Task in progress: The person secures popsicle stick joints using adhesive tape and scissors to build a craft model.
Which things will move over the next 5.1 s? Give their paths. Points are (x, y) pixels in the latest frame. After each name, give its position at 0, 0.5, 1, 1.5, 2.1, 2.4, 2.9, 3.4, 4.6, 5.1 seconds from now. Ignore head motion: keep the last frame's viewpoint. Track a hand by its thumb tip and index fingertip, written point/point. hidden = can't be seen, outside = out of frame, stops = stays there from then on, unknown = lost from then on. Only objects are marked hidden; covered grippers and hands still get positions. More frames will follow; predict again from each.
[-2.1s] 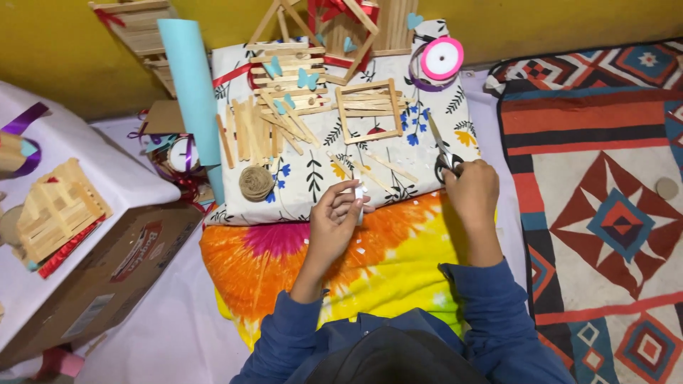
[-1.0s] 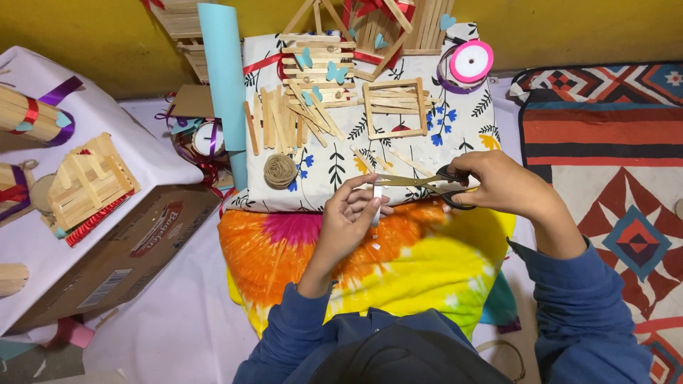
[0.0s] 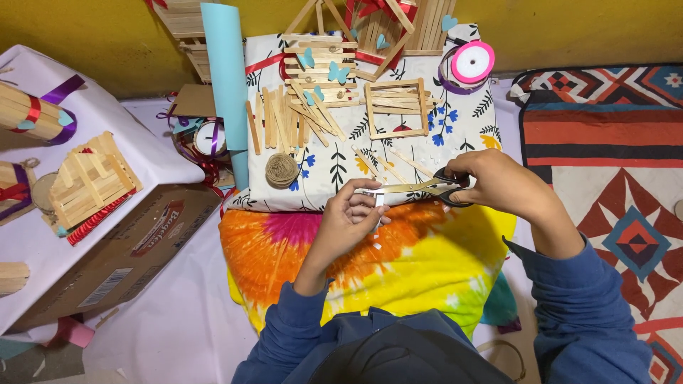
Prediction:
black-handled scissors: (425, 186) (425, 181) (465, 152) (460, 156) stops
white tape roll: (378, 208) (376, 205) (380, 209) (404, 213) (362, 187) (328, 160) (320, 166) stops
single popsicle stick: (411, 163) (411, 163) (411, 163) (411, 163) (411, 163) (417, 163) (370, 182) (393, 196) (387, 192) (400, 186)
left hand: (381, 210)/(378, 185) (377, 207)/(370, 182) (385, 209)/(375, 182) (409, 210)/(405, 182) (375, 200)/(361, 163) (348, 178)/(353, 153) (395, 194)/(395, 191) (371, 199)/(367, 183) (367, 195)/(367, 194) (370, 200)/(375, 199)
right hand: (452, 199)/(447, 173) (450, 191)/(448, 172) (474, 176)/(488, 171) (450, 177)/(452, 169) (434, 176)/(437, 170) (435, 179)/(440, 162) (401, 197)/(417, 171) (421, 183)/(422, 168) (405, 196)/(412, 184) (380, 198)/(381, 200)

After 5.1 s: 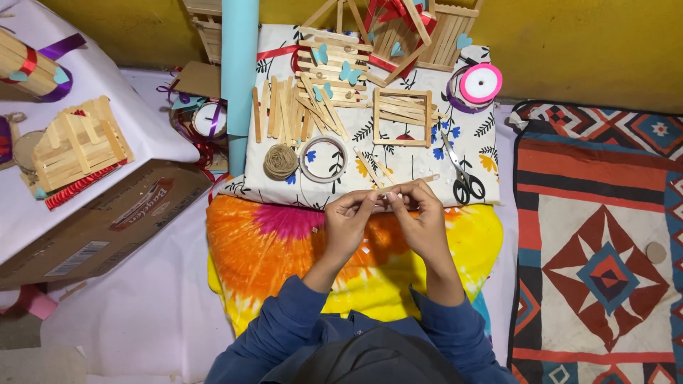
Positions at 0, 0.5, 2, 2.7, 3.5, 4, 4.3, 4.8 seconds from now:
single popsicle stick: (406, 186) (405, 183) (371, 179) (378, 148) (369, 144) stops
left hand: (374, 195)/(379, 196) (378, 198)/(381, 199) (339, 172)/(342, 174) (387, 154)/(376, 138) (390, 156)/(389, 148) stops
right hand: (386, 195)/(387, 196) (384, 197)/(384, 198) (397, 187)/(397, 179) (395, 155)/(392, 149) stops

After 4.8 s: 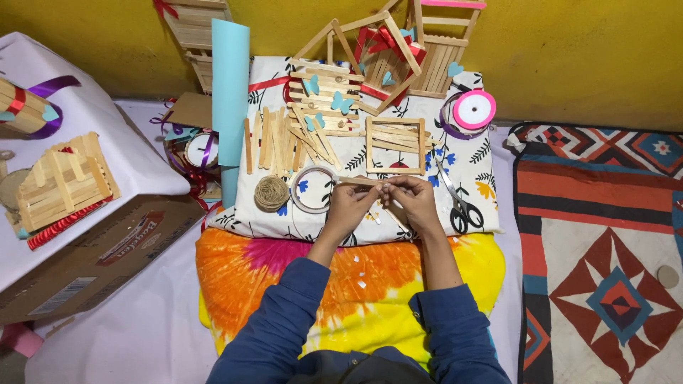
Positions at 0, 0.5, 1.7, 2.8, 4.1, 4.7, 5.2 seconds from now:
single popsicle stick: (359, 181) (358, 176) (382, 181) (374, 184) (352, 188) (352, 187) (351, 178)
left hand: (381, 190)/(382, 185) (376, 190)/(376, 186) (373, 202)/(374, 204) (373, 183)/(368, 180) (378, 187)/(380, 183) (377, 186)/(379, 184) (374, 182)/(375, 185)
right hand: (384, 189)/(381, 181) (385, 191)/(388, 187) (401, 170)/(407, 152) (399, 176)/(397, 175) (383, 184)/(383, 177) (384, 186)/(382, 177) (383, 186)/(382, 185)

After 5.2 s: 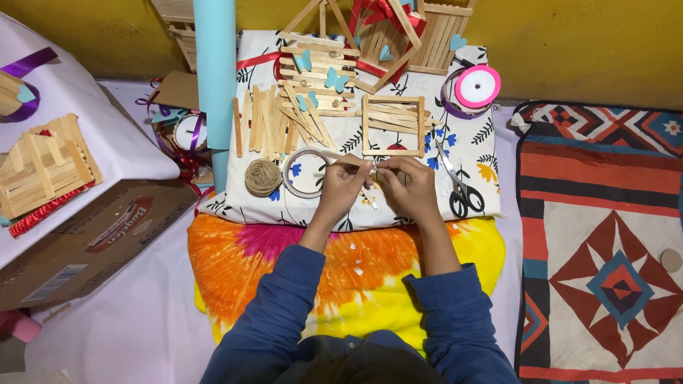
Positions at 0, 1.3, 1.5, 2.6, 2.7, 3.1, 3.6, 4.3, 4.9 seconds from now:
single popsicle stick: (347, 159) (358, 143) stops

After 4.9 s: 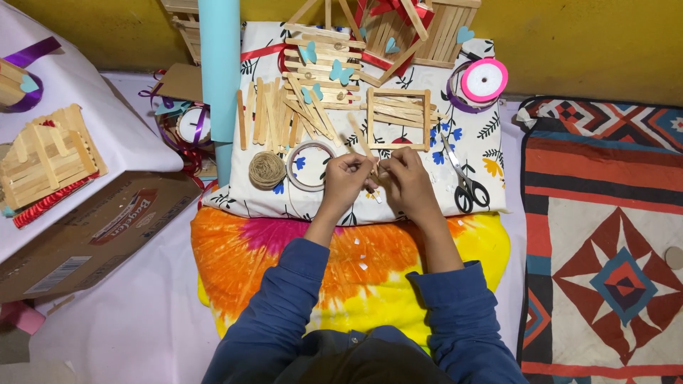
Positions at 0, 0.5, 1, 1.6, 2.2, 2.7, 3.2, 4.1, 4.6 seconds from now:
single popsicle stick: (362, 140) (369, 152) (415, 164) (424, 124) (397, 142) stops
square popsicle stick frame: (399, 118) (399, 118) (399, 118) (399, 141) (403, 137) stops
left hand: (371, 162)/(376, 165) (368, 155)/(377, 159) (374, 149)/(377, 152) (379, 155)/(376, 138) (395, 164)/(374, 135) (401, 174)/(372, 134) stops
right hand: (380, 171)/(382, 172) (439, 155)/(431, 148) (437, 140)/(427, 145) (429, 130)/(429, 130) (400, 142)/(399, 138) (396, 143)/(398, 138) (394, 143)/(396, 139) (392, 143)/(395, 138) (388, 145)/(393, 139)

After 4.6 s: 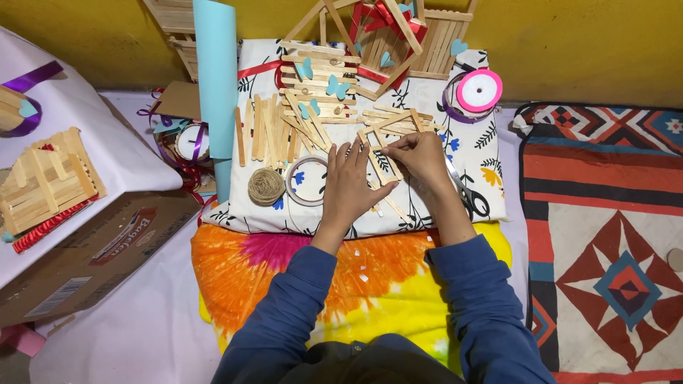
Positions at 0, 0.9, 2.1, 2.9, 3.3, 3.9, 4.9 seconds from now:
right hand: (383, 156)/(387, 151) (407, 181)/(406, 174) (391, 156)/(391, 156) (391, 157)/(392, 157) (392, 157)/(392, 158) (391, 158)/(393, 152) (395, 181)/(396, 140)

